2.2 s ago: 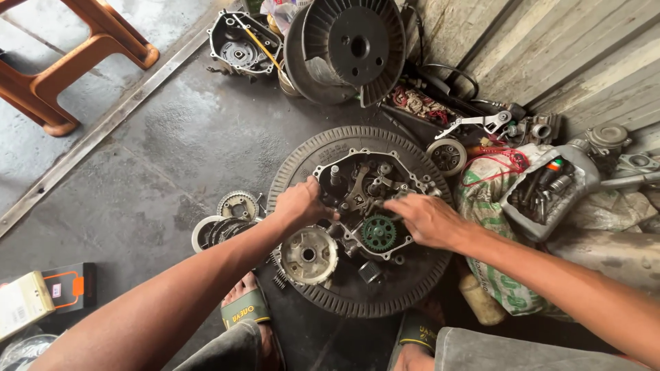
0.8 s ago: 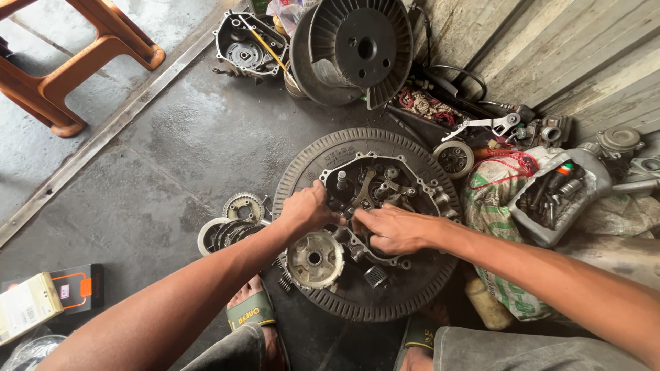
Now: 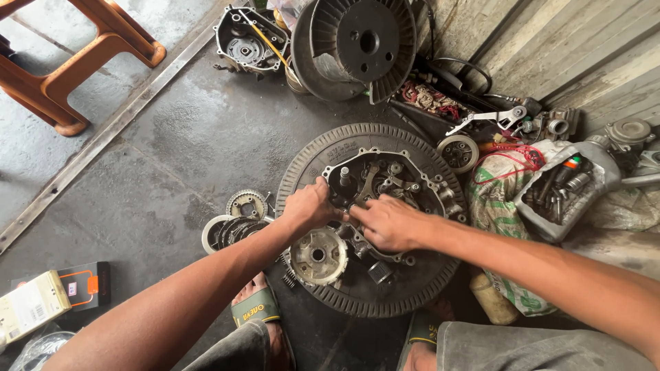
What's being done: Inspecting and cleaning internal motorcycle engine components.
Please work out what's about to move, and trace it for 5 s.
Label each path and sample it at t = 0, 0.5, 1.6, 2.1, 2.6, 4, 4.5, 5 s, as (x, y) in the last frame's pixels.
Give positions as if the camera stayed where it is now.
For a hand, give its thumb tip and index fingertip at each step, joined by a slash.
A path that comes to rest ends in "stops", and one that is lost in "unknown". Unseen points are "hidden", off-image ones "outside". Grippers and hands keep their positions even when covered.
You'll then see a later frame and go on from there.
dirty olive-grey rag: (357, 217) (361, 220) (394, 206) (373, 203) (373, 203) (541, 160) (417, 185) (427, 195)
left hand: (348, 220)/(320, 192) (352, 221)/(321, 192) (349, 218)/(321, 189) (349, 214)/(320, 187) (349, 214)/(321, 187) (354, 244)/(357, 207) stops
right hand: (368, 231)/(361, 218) (376, 233)/(359, 223) (401, 254)/(399, 253) (438, 231)/(425, 227) (437, 225)/(448, 216) (606, 105)/(600, 119) (418, 242)/(411, 226) (414, 245)/(398, 222)

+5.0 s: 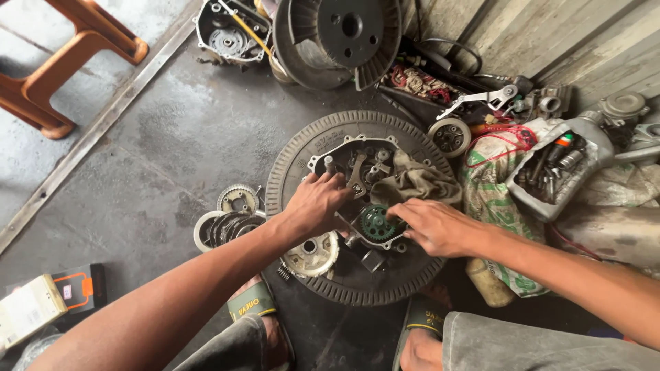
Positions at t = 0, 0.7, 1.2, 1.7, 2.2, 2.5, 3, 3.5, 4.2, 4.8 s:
dirty olive-grey rag: (417, 182) (431, 192) (400, 177) (404, 176) (404, 171) (411, 172) (416, 167) (421, 172) (451, 167) (503, 130)
right hand: (406, 234)/(389, 212) (442, 191)/(444, 182) (436, 178)/(423, 178) (410, 212)/(433, 209) (409, 203)/(425, 198) (419, 205)/(417, 203) (414, 211)/(403, 205) (417, 217)/(396, 213) (479, 139)/(467, 143) (513, 149)/(501, 132)

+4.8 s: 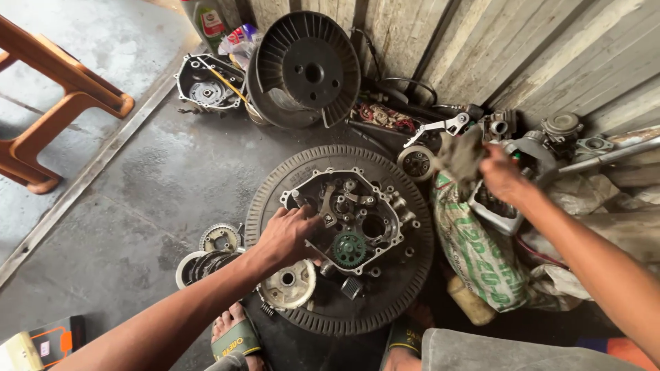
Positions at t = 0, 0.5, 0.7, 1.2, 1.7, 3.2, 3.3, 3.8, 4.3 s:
dirty olive-grey rag: (461, 157) (414, 205) (414, 205) (412, 207) (415, 213) (361, 184) (359, 185) (333, 183) hidden
left hand: (319, 265)/(322, 219) (318, 265)/(320, 227) (318, 265)/(320, 226) (320, 266)/(322, 217) (324, 270)/(321, 230) (325, 260)/(318, 216) (327, 257)/(302, 199) (325, 264)/(279, 201) (326, 263)/(281, 202)
right hand: (473, 173)/(460, 158) (415, 181)/(398, 179) (397, 188)/(387, 185) (387, 184)/(394, 179) (407, 213)/(401, 192) (379, 201)/(384, 193) (377, 190)/(378, 189) (349, 176)/(351, 174) (330, 212)/(323, 214)

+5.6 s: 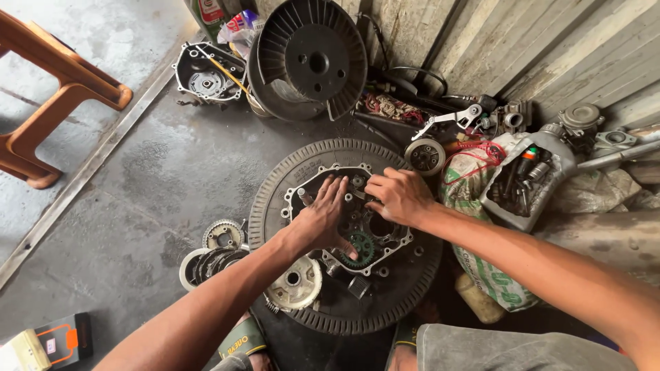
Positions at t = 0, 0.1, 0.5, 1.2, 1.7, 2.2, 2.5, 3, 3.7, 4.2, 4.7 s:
left hand: (352, 266)/(340, 180) (351, 266)/(341, 176) (350, 263)/(346, 175) (350, 257)/(350, 179) (352, 253)/(348, 182) (350, 252)/(349, 181) (349, 254)/(348, 172) (350, 255)/(348, 174) (355, 244)/(347, 175) (348, 206)/(346, 180) (345, 196)/(347, 183)
right hand: (368, 208)/(371, 192) (367, 208)/(368, 188) (359, 209)/(369, 160) (357, 199)/(368, 157) (355, 202)/(372, 166) (359, 201)/(367, 158) (362, 194)/(365, 160) (384, 159)/(380, 147) (385, 205)/(367, 188) (385, 217)/(368, 194) (380, 217)/(371, 202)

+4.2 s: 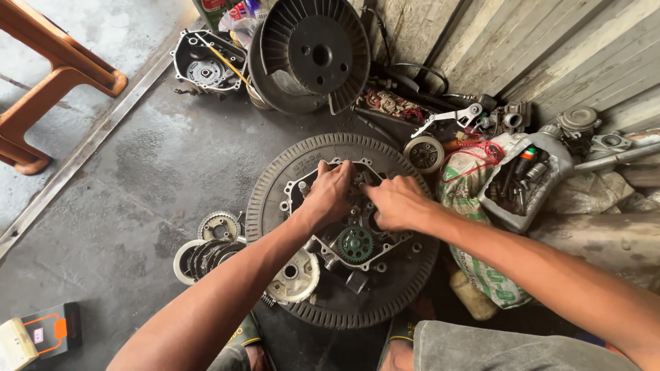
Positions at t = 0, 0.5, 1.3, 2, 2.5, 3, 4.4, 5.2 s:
gear shift shaft with lever arm: hidden hidden (337, 193) (340, 194) (341, 185) (340, 187) (342, 174) (219, 214)
left hand: (349, 200)/(348, 175) (347, 190)/(348, 177) (330, 222)/(322, 208) (329, 222)/(327, 202) (328, 214)/(323, 204) (321, 215)/(326, 190) (324, 198)/(336, 176) (218, 202)/(211, 214)
right hand: (386, 212)/(370, 188) (381, 212)/(372, 197) (384, 207)/(367, 189) (371, 207)/(372, 191) (370, 191)/(372, 167) (388, 211)/(387, 192) (392, 212)/(391, 205) (391, 213)/(390, 204)

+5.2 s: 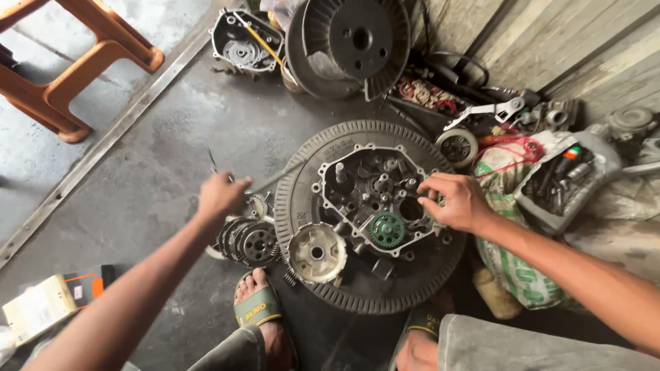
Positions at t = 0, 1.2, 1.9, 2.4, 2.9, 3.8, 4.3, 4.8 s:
dirty olive-grey rag: hidden hidden hidden hidden (423, 179) (339, 228) (348, 219) (449, 226)
open engine crankcase with green gear: (378, 199) (378, 194) (387, 202) (390, 215) (389, 237) stops
round black tire-like work base: (369, 216) (370, 213) (379, 219) (385, 232) (378, 243) stops
round silver clutch hub: (317, 253) (317, 253) (338, 270) (351, 293) (347, 307) stops
gear shift shaft with lever arm: (253, 189) (276, 272) stops
kick-start spindle with gear: (340, 172) (340, 172) (340, 172) (340, 172) (340, 172) hidden hidden (384, 230)
left hand: (248, 178)/(240, 190) (328, 152)/(330, 155) (322, 174)/(324, 180) (325, 203)/(323, 208) (327, 195)/(328, 196) (299, 181)/(302, 184) (291, 190)/(288, 201) (303, 216)/(298, 200)
right hand: (423, 200)/(423, 192) (424, 194)/(434, 159) (425, 190)/(425, 154) (423, 193)/(415, 159) (423, 157)/(436, 162) (318, 222)/(333, 224) (321, 215)/(335, 226) (492, 205)/(479, 214)

